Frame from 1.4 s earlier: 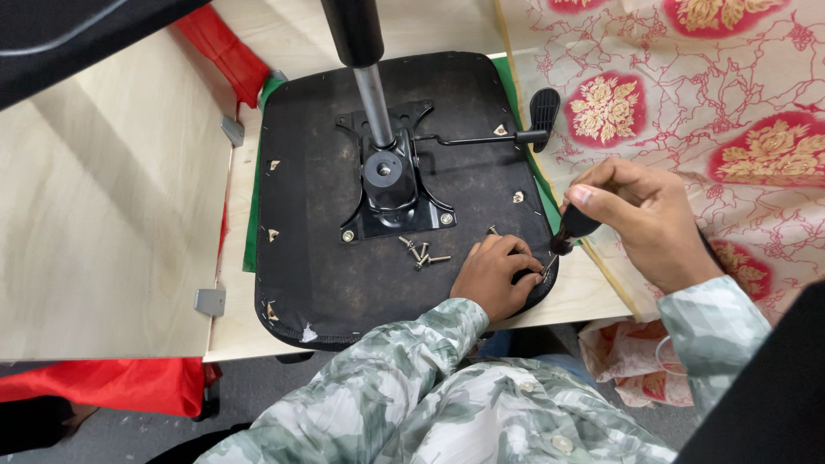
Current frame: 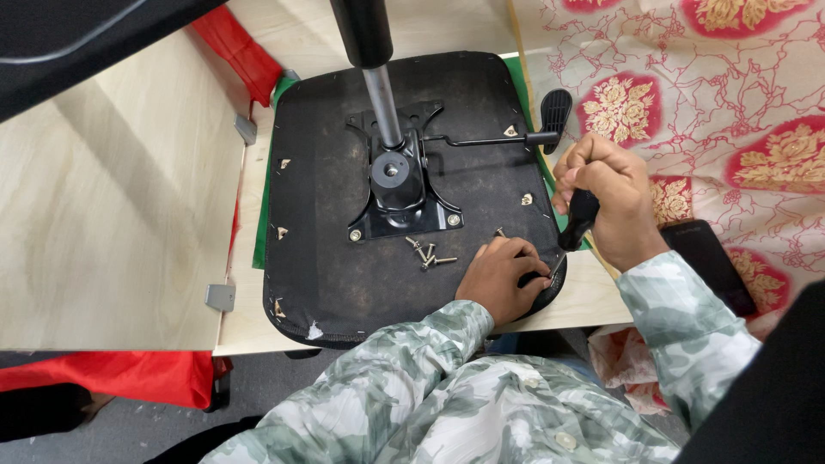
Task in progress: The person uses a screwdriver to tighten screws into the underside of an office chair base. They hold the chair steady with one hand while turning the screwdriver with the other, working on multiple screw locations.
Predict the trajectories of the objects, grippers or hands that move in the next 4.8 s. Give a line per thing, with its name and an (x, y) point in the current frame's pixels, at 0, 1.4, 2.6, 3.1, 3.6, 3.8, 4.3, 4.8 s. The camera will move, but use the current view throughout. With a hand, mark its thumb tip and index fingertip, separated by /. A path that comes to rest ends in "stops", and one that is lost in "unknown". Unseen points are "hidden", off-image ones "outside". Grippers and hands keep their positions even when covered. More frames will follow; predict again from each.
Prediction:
black-handled screwdriver: (575, 228) (582, 225) (584, 226) (584, 242) (578, 226) (573, 218) (574, 216) (590, 218)
right hand: (575, 168)/(573, 174) (609, 151)/(576, 191) (628, 160)/(583, 187) (588, 199)/(599, 205) (570, 156)/(559, 199) (574, 154)/(558, 195) (579, 171)/(561, 193) (597, 160)/(580, 194)

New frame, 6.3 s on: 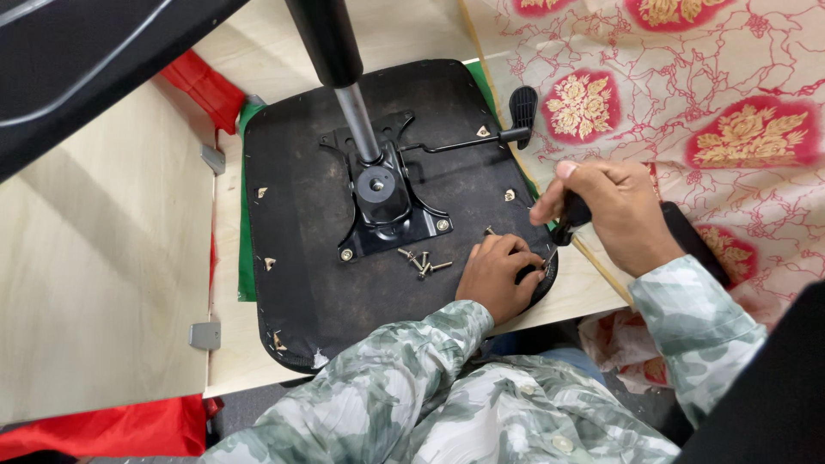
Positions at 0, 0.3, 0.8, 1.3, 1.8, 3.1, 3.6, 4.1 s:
small silver screw: (544, 271) (542, 269) (541, 270) (545, 268) (551, 266) (574, 271) (574, 269) (566, 269)
right hand: (568, 166)/(552, 203) (587, 165)/(556, 184) (570, 192)/(564, 196) (561, 180)/(540, 186) (561, 155)/(550, 188) (567, 169)/(536, 194) (580, 166)/(549, 192) (565, 187)/(563, 192)

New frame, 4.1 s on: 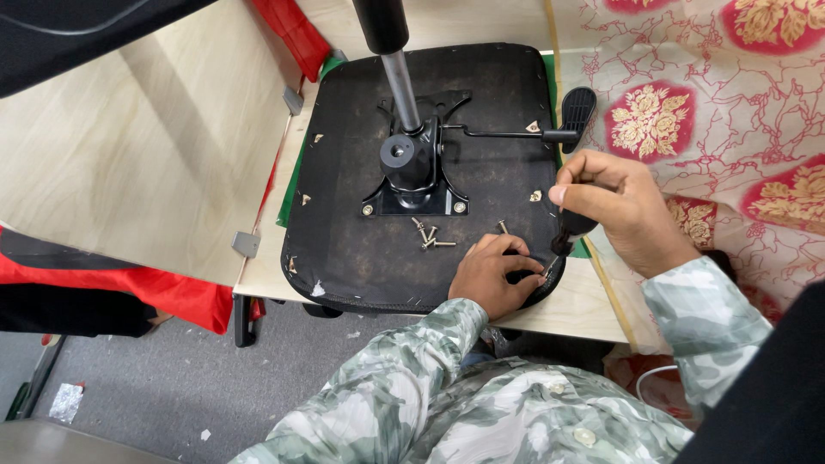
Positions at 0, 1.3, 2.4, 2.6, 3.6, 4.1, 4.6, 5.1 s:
black-handled screwdriver: (569, 232) (563, 239) (567, 243) (567, 238) (557, 245) (548, 235) (538, 241) (538, 233)
small silver screw: (541, 277) (539, 280) (538, 284) (537, 282) (522, 272) (514, 271) stops
left hand: (541, 282)/(538, 272) (536, 282)/(538, 273) (535, 283)/(537, 272) (535, 283)/(537, 273) (528, 281)/(531, 271) stops
right hand: (563, 194)/(562, 199) (586, 204)/(556, 214) (572, 179)/(553, 226) (565, 194)/(559, 217) (566, 211)/(543, 204) (568, 187)/(549, 211) (541, 215)/(545, 215) (536, 183)/(522, 203)

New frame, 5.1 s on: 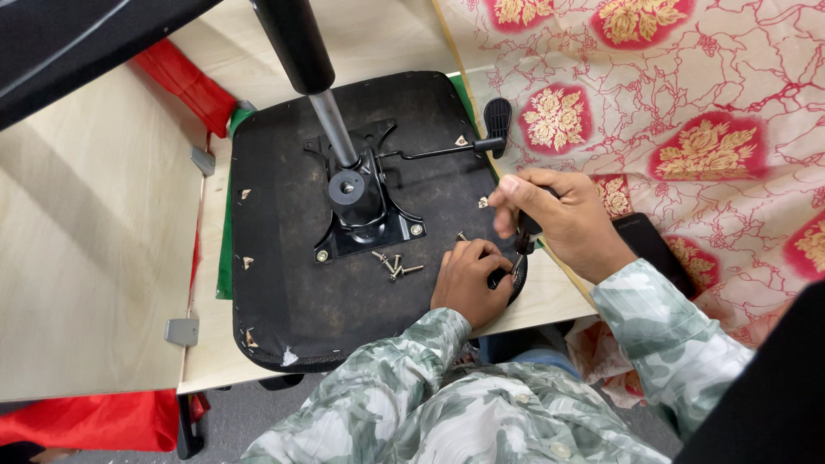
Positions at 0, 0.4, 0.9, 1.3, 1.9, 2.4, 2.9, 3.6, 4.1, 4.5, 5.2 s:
right hand: (514, 186)/(504, 207) (570, 169)/(536, 191) (522, 208)/(534, 209) (542, 199)/(527, 194) (546, 171)/(530, 188) (537, 197)/(558, 207) (533, 159)/(528, 202) (522, 210)/(524, 212) (553, 162)/(524, 197) (548, 175)/(519, 184) (549, 191)/(517, 191)

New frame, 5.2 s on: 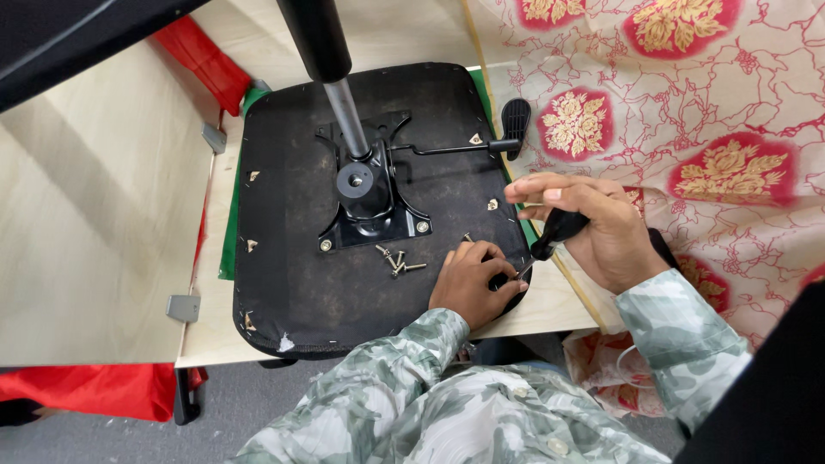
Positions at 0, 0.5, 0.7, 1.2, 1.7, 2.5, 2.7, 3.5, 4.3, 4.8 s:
small silver screw: (518, 278) (528, 282) (533, 282) (538, 285) (536, 282) (539, 285) (538, 285) (537, 283) (533, 283) (530, 278)
right hand: (561, 196)/(527, 194) (524, 204)/(492, 186) (529, 192)/(500, 210) (571, 179)/(531, 185) (554, 200)/(566, 203) (570, 174)/(544, 211) (572, 186)/(535, 201) (558, 190)/(550, 198) (570, 182)/(536, 193) (532, 206)/(545, 210)

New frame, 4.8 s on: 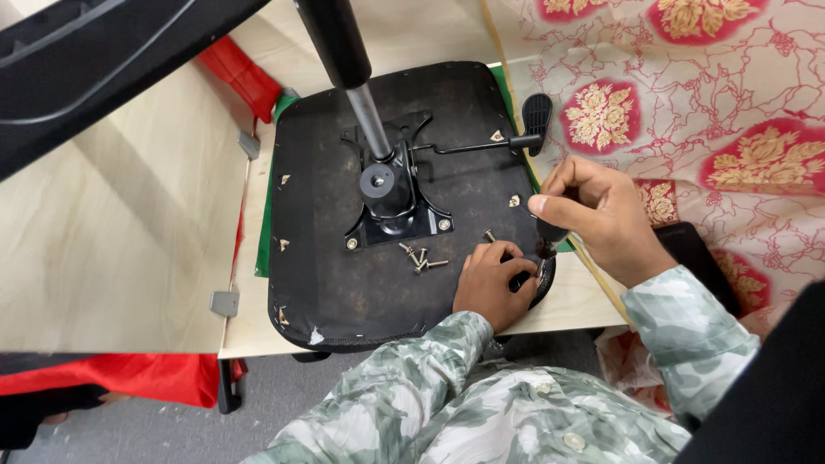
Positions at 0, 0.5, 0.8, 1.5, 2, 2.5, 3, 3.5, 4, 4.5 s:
black-handled screwdriver: (549, 237) (538, 229) (537, 225) (561, 223) (547, 224) (553, 214) (546, 218) (554, 227) (553, 218) (544, 241)
small silver screw: (538, 277) (520, 272) (519, 269) (517, 265) (520, 262) (520, 261) (515, 260) (516, 264) stops
right hand: (541, 205)/(554, 208) (534, 181)/(509, 196) (532, 162)/(530, 210) (588, 184)/(568, 198) (550, 182)/(520, 185) (587, 150)/(552, 185) (564, 183)/(548, 194) (566, 188)/(530, 187) (590, 173)/(555, 174) (548, 214)/(548, 212)

